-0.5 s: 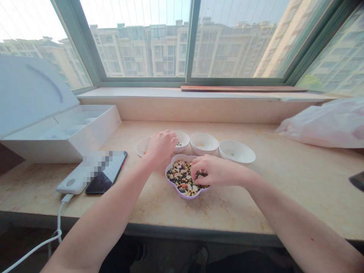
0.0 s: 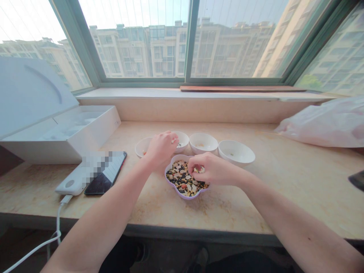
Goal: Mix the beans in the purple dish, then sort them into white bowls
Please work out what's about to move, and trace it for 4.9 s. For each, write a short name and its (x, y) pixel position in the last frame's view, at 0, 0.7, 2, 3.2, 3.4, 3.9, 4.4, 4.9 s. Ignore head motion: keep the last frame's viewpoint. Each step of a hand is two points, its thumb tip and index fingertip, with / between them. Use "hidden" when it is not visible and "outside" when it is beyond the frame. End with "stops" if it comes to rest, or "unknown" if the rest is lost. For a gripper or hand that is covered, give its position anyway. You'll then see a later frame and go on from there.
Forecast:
reddish peanut: (191, 174) (190, 154) (154, 150) hidden hidden (154, 150) stops
small yellow bean: hidden hidden hidden (189, 159) (200, 141) hidden hidden hidden
small dark green bean: hidden hidden hidden hidden hidden hidden (193, 172) (177, 142)
left hand: (176, 140)/(177, 143) (190, 147)/(192, 152) (152, 155)/(150, 159) (163, 141)/(162, 146) (184, 159)/(185, 163) (188, 175)/(191, 180) (191, 173)/(191, 179) (177, 143)/(178, 146)
right hand: (195, 175)/(191, 178) (189, 156)/(186, 156) unknown

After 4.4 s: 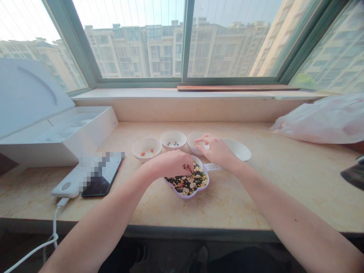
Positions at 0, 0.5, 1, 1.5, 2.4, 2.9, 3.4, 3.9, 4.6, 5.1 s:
small dark green bean: (191, 171) (175, 142) hidden hidden hidden hidden hidden hidden hidden hidden
small dark green bean: hidden hidden hidden (184, 172) (191, 146) (175, 140) hidden hidden hidden hidden
small dark green bean: hidden hidden hidden hidden hidden hidden hidden (182, 179) (193, 145) (178, 140)
left hand: (189, 172)/(189, 178) (175, 143)/(175, 146) (173, 142)/(175, 137) (172, 141)/(174, 141) (191, 148)/(192, 151) (173, 140)/(174, 142) (176, 142)/(178, 144) (176, 143)/(179, 143) (195, 148)/(196, 149) (177, 140)/(176, 145)
right hand: (197, 146)/(193, 145) (192, 149)/(189, 149) (183, 186)/(178, 175) (188, 173)/(181, 177) (189, 145)/(188, 142) (182, 184)/(176, 179) (181, 185)/(177, 185) (183, 180)/(184, 182) (194, 140)/(191, 152) (187, 164)/(183, 168)

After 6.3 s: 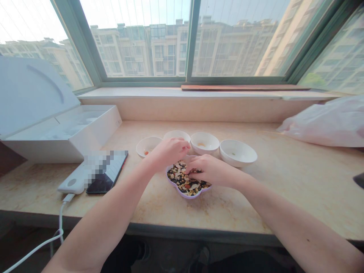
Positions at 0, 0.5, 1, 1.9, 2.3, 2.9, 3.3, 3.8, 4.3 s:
small yellow bean: hidden (187, 174) (185, 170) (203, 141) hidden hidden hidden hidden hidden
small yellow bean: hidden hidden hidden hidden (201, 177) (196, 160) (194, 149) (206, 138) hidden
left hand: (185, 149)/(184, 157) (185, 152)/(186, 160) (187, 153)/(187, 159) (197, 179)/(202, 175) (198, 178)/(201, 180) (195, 161)/(194, 164) (193, 148)/(191, 153) (196, 173)/(201, 176) (199, 182)/(200, 184)
right hand: (190, 176)/(184, 181) (190, 175)/(185, 180) (189, 173)/(182, 174) (206, 142)/(199, 141) (202, 144)/(198, 143) (199, 142)/(197, 144) (191, 151)/(192, 158) (207, 140)/(204, 141) (207, 141)/(203, 136)

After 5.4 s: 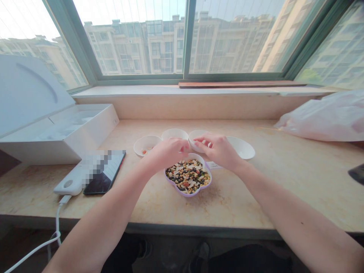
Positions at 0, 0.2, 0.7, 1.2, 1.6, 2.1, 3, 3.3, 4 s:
small yellow bean: hidden hidden (188, 177) (190, 171) (194, 151) (196, 144) (204, 136) (204, 137) hidden
left hand: (187, 154)/(189, 152) (186, 175)/(187, 176) (185, 178)/(187, 182) (185, 169)/(191, 176) (188, 152)/(193, 158) (195, 145)/(199, 142) (180, 174)/(183, 180) (180, 173)/(186, 179) (187, 154)/(193, 156)
right hand: (194, 143)/(191, 145) (202, 141)/(196, 142) (204, 141)/(200, 137) (202, 141)/(199, 137) (199, 140)/(197, 140) (192, 143)/(191, 151) (205, 138)/(202, 138) (205, 139)/(203, 138) (208, 137)/(201, 135)

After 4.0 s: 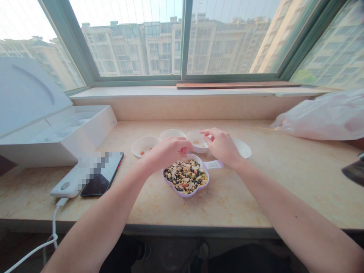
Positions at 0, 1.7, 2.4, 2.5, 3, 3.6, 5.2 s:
small yellow bean: hidden (189, 169) (193, 148) (192, 146) (191, 149) (203, 134) hidden
left hand: (185, 155)/(190, 156) (184, 167)/(185, 175) (183, 152)/(193, 153) (185, 148)/(192, 149) (192, 153)/(194, 150) (183, 164)/(189, 167) (186, 159)/(188, 166)
right hand: (205, 138)/(199, 135) (200, 140)/(198, 139) (197, 140)/(194, 139) (191, 149)/(189, 151) (186, 152)/(189, 158) (205, 136)/(201, 136) (202, 138)/(199, 138)

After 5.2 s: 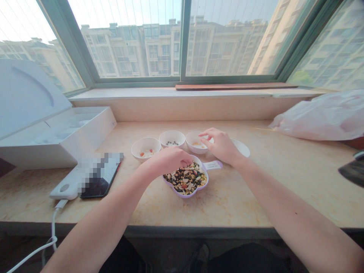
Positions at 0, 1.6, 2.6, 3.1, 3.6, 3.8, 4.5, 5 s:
small yellow bean: hidden hidden (196, 147) (191, 149) (201, 139) hidden hidden hidden
small dark green bean: hidden hidden hidden hidden hidden (185, 169) (180, 145) (171, 137)
right hand: (201, 139)/(197, 139) (203, 139)/(199, 134) (190, 144)/(191, 155) (187, 153)/(191, 159) (201, 141)/(200, 143) (203, 140)/(200, 138) (195, 172)/(189, 175) (193, 173)/(188, 177)

